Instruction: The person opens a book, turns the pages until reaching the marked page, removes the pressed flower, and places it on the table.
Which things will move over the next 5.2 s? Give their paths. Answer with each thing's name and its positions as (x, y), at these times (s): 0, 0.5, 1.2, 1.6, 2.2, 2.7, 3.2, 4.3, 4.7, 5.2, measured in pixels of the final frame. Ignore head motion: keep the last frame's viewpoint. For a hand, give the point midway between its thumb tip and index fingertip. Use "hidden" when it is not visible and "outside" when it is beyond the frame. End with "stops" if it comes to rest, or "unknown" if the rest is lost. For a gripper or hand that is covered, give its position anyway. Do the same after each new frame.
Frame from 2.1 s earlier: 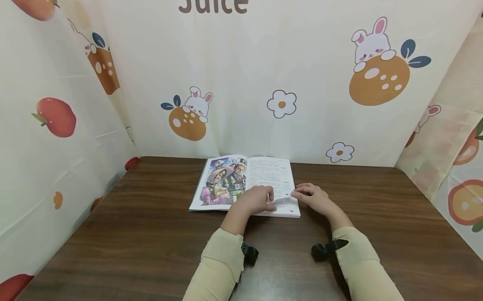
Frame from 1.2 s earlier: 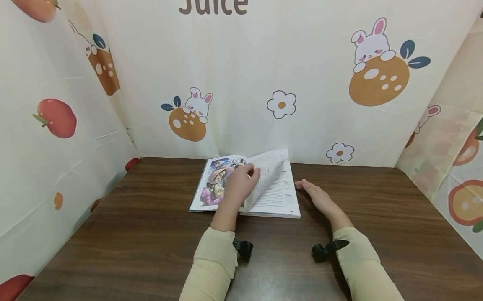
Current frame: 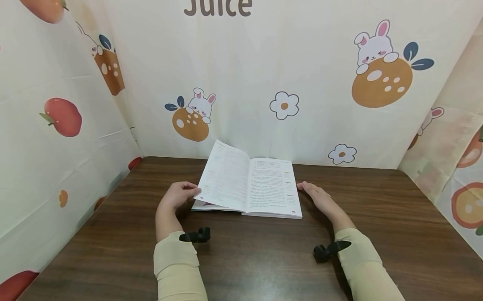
left hand: (198, 191) (198, 199) (201, 196) (241, 186) (242, 188) (245, 189) (250, 185) (281, 211) (282, 213) (282, 206)
right hand: (302, 186) (297, 193) (297, 194) (297, 194) (297, 194) (296, 196) (297, 204) (296, 204) (296, 202) (295, 194)

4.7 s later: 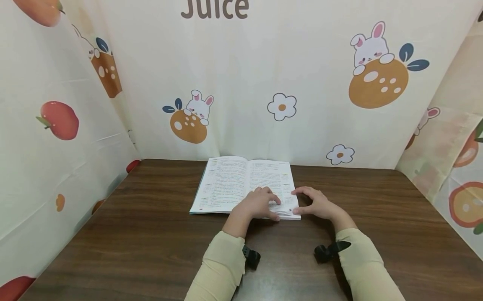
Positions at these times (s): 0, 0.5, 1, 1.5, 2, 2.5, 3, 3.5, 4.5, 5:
left hand: (281, 214) (280, 208) (273, 192) (241, 169) (212, 176) (198, 193) (196, 205) (197, 202) (242, 194) (242, 192)
right hand: (294, 203) (293, 195) (301, 185) (300, 184) (300, 184) (298, 186) (297, 188) (296, 190) (296, 190) (294, 195)

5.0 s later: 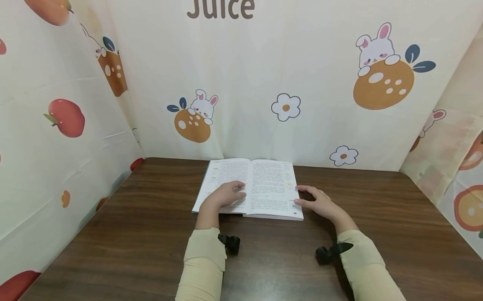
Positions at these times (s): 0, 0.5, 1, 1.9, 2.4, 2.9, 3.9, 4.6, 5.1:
left hand: (245, 191) (244, 185) (246, 180) (276, 203) (276, 211) (273, 207) (221, 174) (200, 200) (199, 203)
right hand: (297, 196) (297, 203) (297, 205) (295, 200) (295, 199) (303, 186) (302, 186) (302, 188) (299, 192)

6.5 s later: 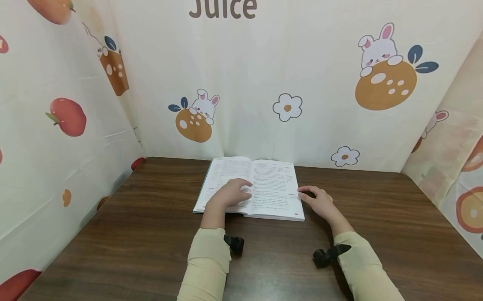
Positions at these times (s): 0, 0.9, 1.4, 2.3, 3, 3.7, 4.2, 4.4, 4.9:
left hand: (251, 191) (247, 195) (249, 195) (255, 191) (269, 192) (281, 213) stops
right hand: (301, 193) (300, 194) (300, 193) (299, 207) (297, 203) (297, 202) (297, 196) (297, 195) (298, 192)

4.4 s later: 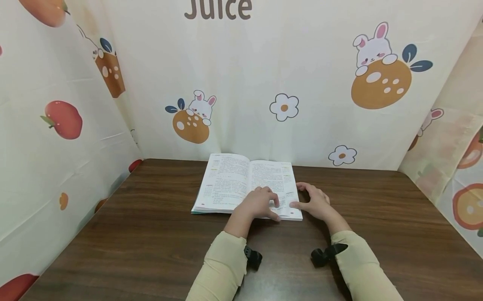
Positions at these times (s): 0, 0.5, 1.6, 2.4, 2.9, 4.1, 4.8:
left hand: (279, 217) (280, 214) (225, 169) (201, 191) (199, 198) (200, 203) (240, 193)

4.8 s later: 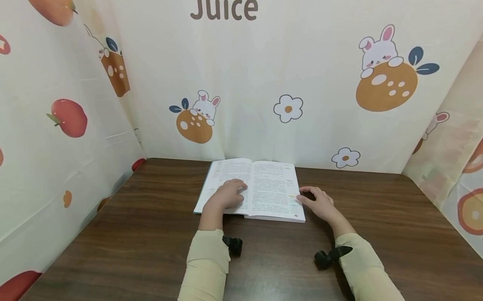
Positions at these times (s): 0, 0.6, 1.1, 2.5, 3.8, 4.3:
left hand: (243, 193) (243, 197) (243, 197) (249, 189) (271, 189) (229, 170)
right hand: (300, 194) (300, 194) (300, 193) (297, 204) (307, 185) (306, 187)

